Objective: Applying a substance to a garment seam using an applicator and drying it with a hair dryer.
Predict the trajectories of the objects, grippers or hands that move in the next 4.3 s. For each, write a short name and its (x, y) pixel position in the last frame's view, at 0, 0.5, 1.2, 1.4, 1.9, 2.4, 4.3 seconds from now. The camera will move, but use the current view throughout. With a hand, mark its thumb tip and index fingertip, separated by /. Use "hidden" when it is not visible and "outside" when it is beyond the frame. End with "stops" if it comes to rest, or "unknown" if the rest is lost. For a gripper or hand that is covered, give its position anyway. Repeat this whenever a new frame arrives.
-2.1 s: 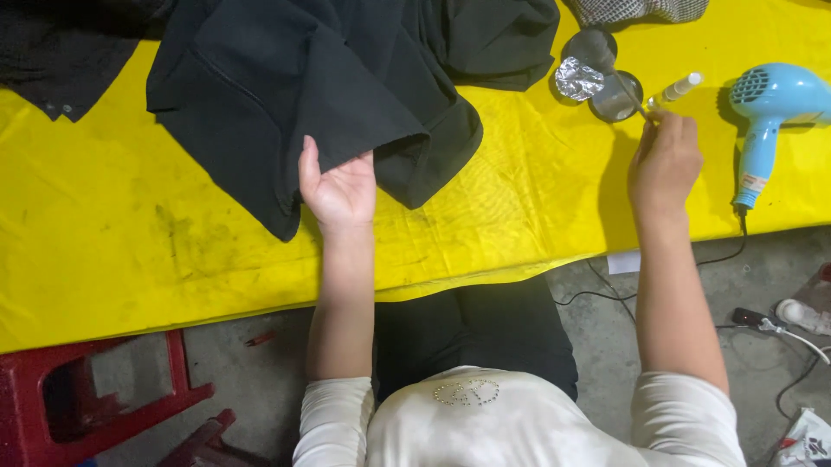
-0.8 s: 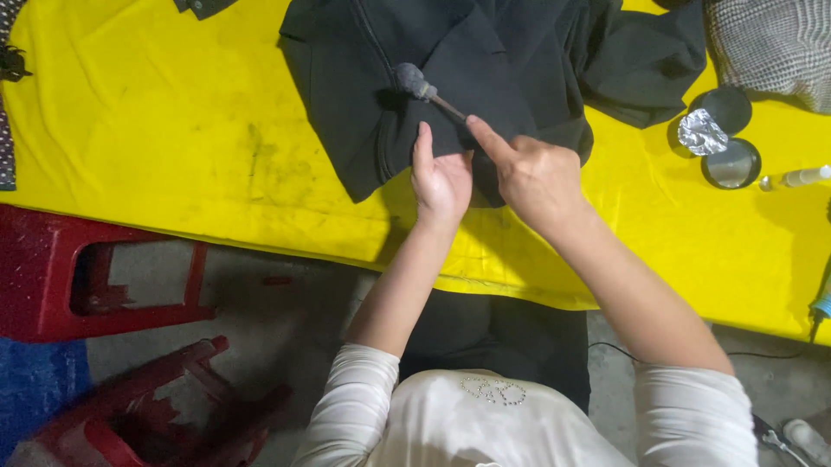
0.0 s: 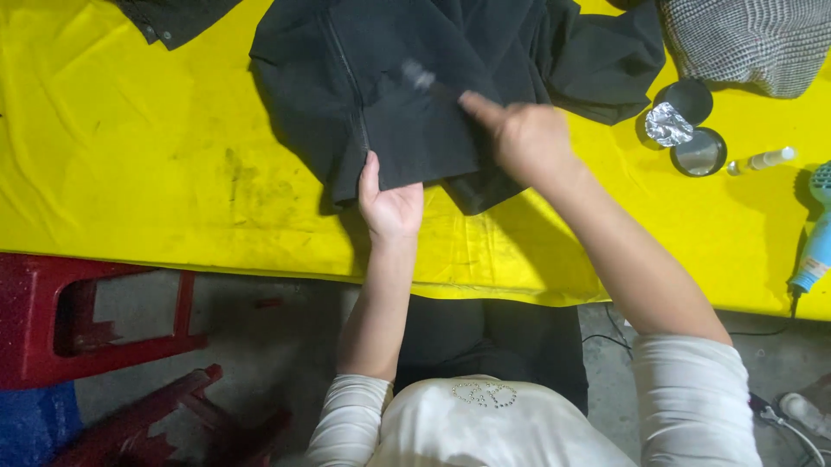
black zippered jacket: (428, 80) (423, 85) (413, 98) (410, 98) (414, 100) (433, 93) (391, 100)
swab-tipped applicator stick: (441, 88) (427, 78) (416, 123) (419, 128) (454, 166) (589, 143) hidden
small spray bottle: (762, 161) (762, 161) (762, 161) (762, 161) (762, 161) (762, 161) (413, 101)
left hand: (368, 152)/(378, 126) (337, 167)/(362, 135) (324, 176)/(341, 151) (323, 172)/(341, 146) (321, 170)/(342, 142) (332, 164)/(351, 137) (350, 167)/(382, 132)
right hand: (496, 122)/(470, 98) (475, 111)/(446, 84) (471, 153)/(439, 138) (464, 172)/(429, 150) (502, 210)/(470, 189) (603, 197)/(602, 181) (412, 104)/(425, 96)

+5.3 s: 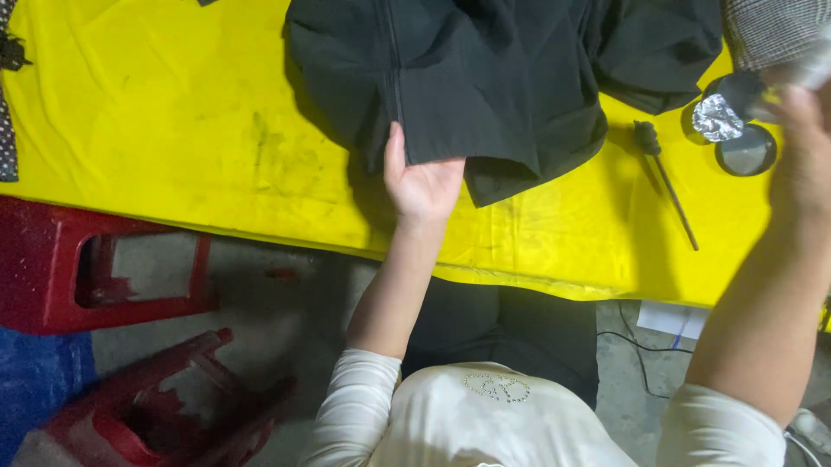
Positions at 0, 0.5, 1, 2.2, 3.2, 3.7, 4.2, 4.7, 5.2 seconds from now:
black zippered jacket: (461, 67) (485, 67) (512, 53) (463, 76) (461, 67) (469, 68) (513, 58) (517, 52) (503, 55)
swab-tipped applicator stick: (666, 182) (666, 182) (666, 182) (666, 182) (666, 182) (666, 182) (666, 182) (666, 182) (778, 136)
small spray bottle: (805, 71) (819, 159) (827, 150) hidden (809, 154) stops
blue hair dryer: outside outside outside (821, 155) (607, 94) (830, 191) outside outside outside
left hand: (393, 122)/(424, 90) (419, 119)/(441, 85) (428, 117)/(452, 85) (412, 132)/(436, 103) (411, 129)/(442, 104) (413, 121)/(433, 100) (432, 122)/(451, 95) (439, 126)/(458, 97) (433, 131)/(456, 103)
right hand: (775, 83)/(791, 55) (812, 152)/(824, 156) (815, 149)/outside outside/(820, 224) (632, 169)/(631, 158) unknown

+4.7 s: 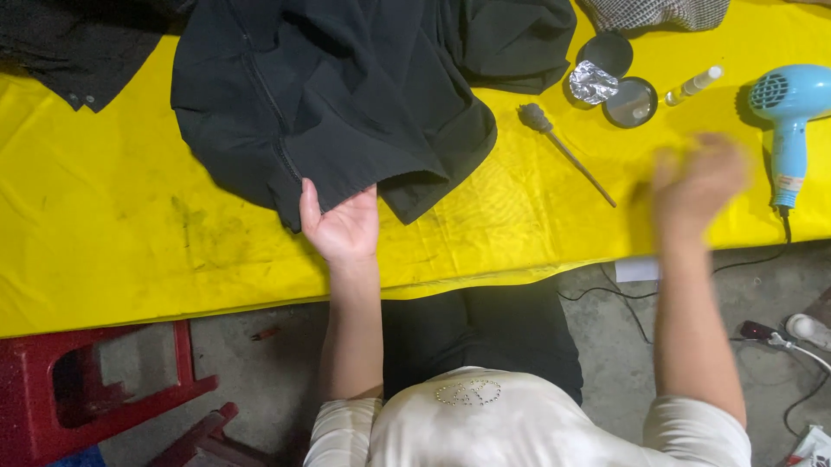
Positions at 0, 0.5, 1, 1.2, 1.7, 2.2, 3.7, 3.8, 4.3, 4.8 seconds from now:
black zippered jacket: (353, 91) (344, 97) (326, 110) (312, 119) (310, 126) (313, 129) (326, 133) (331, 131) (329, 123) (321, 124)
swab-tipped applicator stick: (566, 153) (637, 88) (631, 80) (638, 64) (339, 227) (377, 183) (352, 206) (331, 218) (355, 205) (401, 203)
left hand: (302, 178)/(319, 144) (302, 184)/(322, 149) (295, 189)/(311, 154) (288, 201)/(303, 162) (259, 221)/(273, 193) (255, 219)/(275, 191) (292, 227)/(308, 196) (293, 225)/(308, 195) (282, 218)/(299, 188) (274, 203)/(290, 172)
right hand: (663, 151)/(699, 148) (661, 131)/(667, 127) (666, 100)/(668, 104) (671, 110)/(668, 100) (408, 227)/(397, 222) (428, 212)/(414, 201) (411, 230)/(384, 215) (393, 229)/(362, 218) (417, 227)/(394, 211) (452, 236)/(429, 215)

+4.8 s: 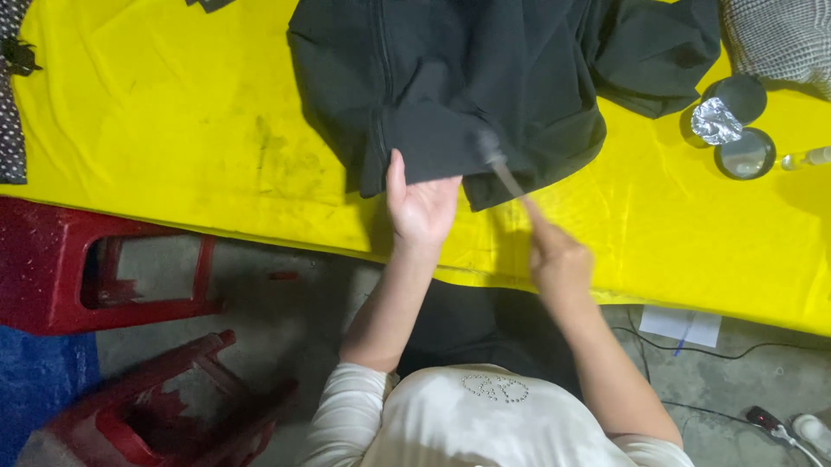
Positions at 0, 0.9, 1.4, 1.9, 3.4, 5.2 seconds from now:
black zippered jacket: (465, 78) (476, 66) (464, 70) (452, 81) (474, 73) (457, 54)
swab-tipped applicator stick: (509, 182) (515, 143) (545, 114) (492, 133) (652, 165) hidden
small spray bottle: (810, 158) (810, 158) (810, 158) (810, 158) (810, 158) (443, 97)
left hand: (389, 144)/(414, 118) (410, 96)/(446, 62) (421, 98)/(458, 63) (427, 109)/(463, 77) (397, 101)/(438, 67) (454, 134)/(488, 102)
right hand: (538, 230)/(524, 203) (542, 202)/(529, 171) (553, 181)/(556, 147) (535, 197)/(518, 165) (658, 203)/(658, 194) (510, 101)/(500, 71)

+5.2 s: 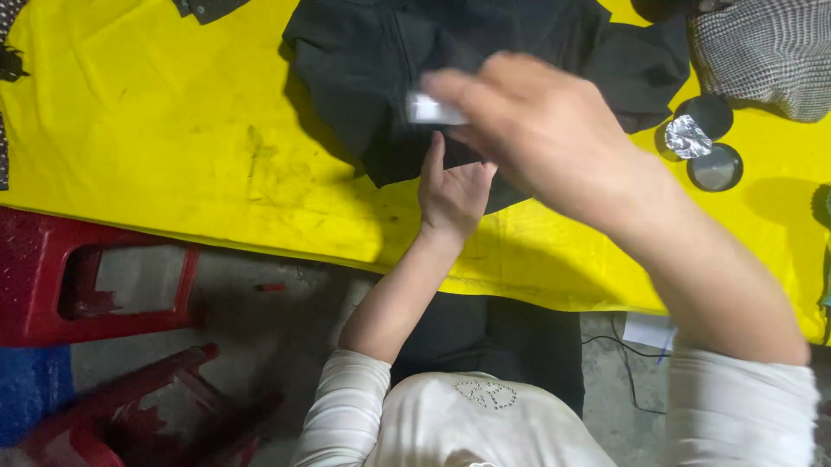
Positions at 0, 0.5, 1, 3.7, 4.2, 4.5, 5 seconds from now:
black zippered jacket: (448, 71) (455, 75) (475, 69) (450, 85) (451, 82) (466, 75) (505, 66)
small spray bottle: (438, 110) (497, 87) (810, 73) (774, 164) stops
blue hair dryer: hidden hidden hidden (609, 136) (741, 127) (826, 173) outside
left hand: (445, 147)/(477, 117) (433, 129)/(472, 102) (440, 131)/(471, 98) (496, 158)/(465, 136) (437, 134)/(483, 109) (435, 126)/(463, 97) (459, 130)/(488, 99)
right hand: (500, 115)/(490, 88) (517, 107)/(521, 81) (777, 93)/(818, 71) (638, 215)/(611, 201) (747, 224)/(757, 142) unknown

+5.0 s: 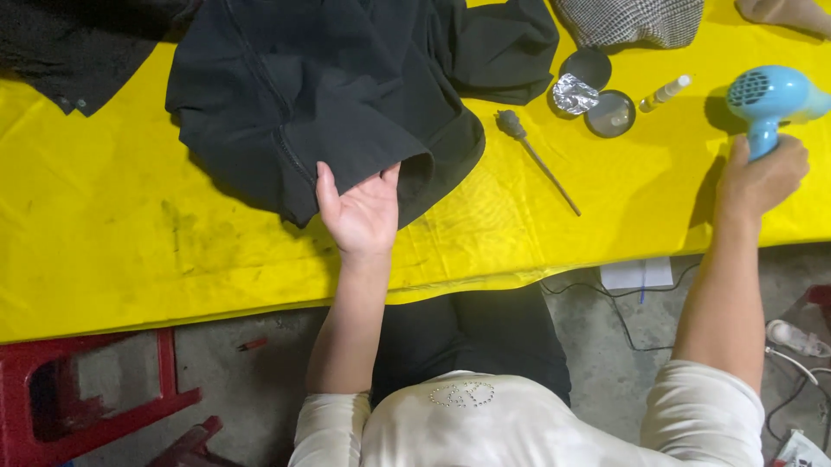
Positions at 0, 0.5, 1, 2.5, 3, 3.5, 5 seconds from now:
black zippered jacket: (344, 93) (347, 94) (342, 97) (316, 133) stops
swab-tipped applicator stick: (538, 160) (538, 160) hidden (357, 132) (326, 159) (354, 187) (367, 201)
blue hair dryer: (769, 106) (751, 112) stops
left hand: (321, 165)/(345, 126) (323, 160)/(347, 124) (321, 166)/(344, 130) (296, 217)/(313, 180) (319, 225)/(331, 190) (296, 205)/(312, 172) (300, 213)/(316, 179)
right hand: (741, 137)/(769, 148) (634, 153)/(653, 154) (632, 142)/(634, 137) (405, 142)/(379, 132) (376, 143)/(358, 151) (411, 191)/(391, 191) (416, 243)/(387, 221)

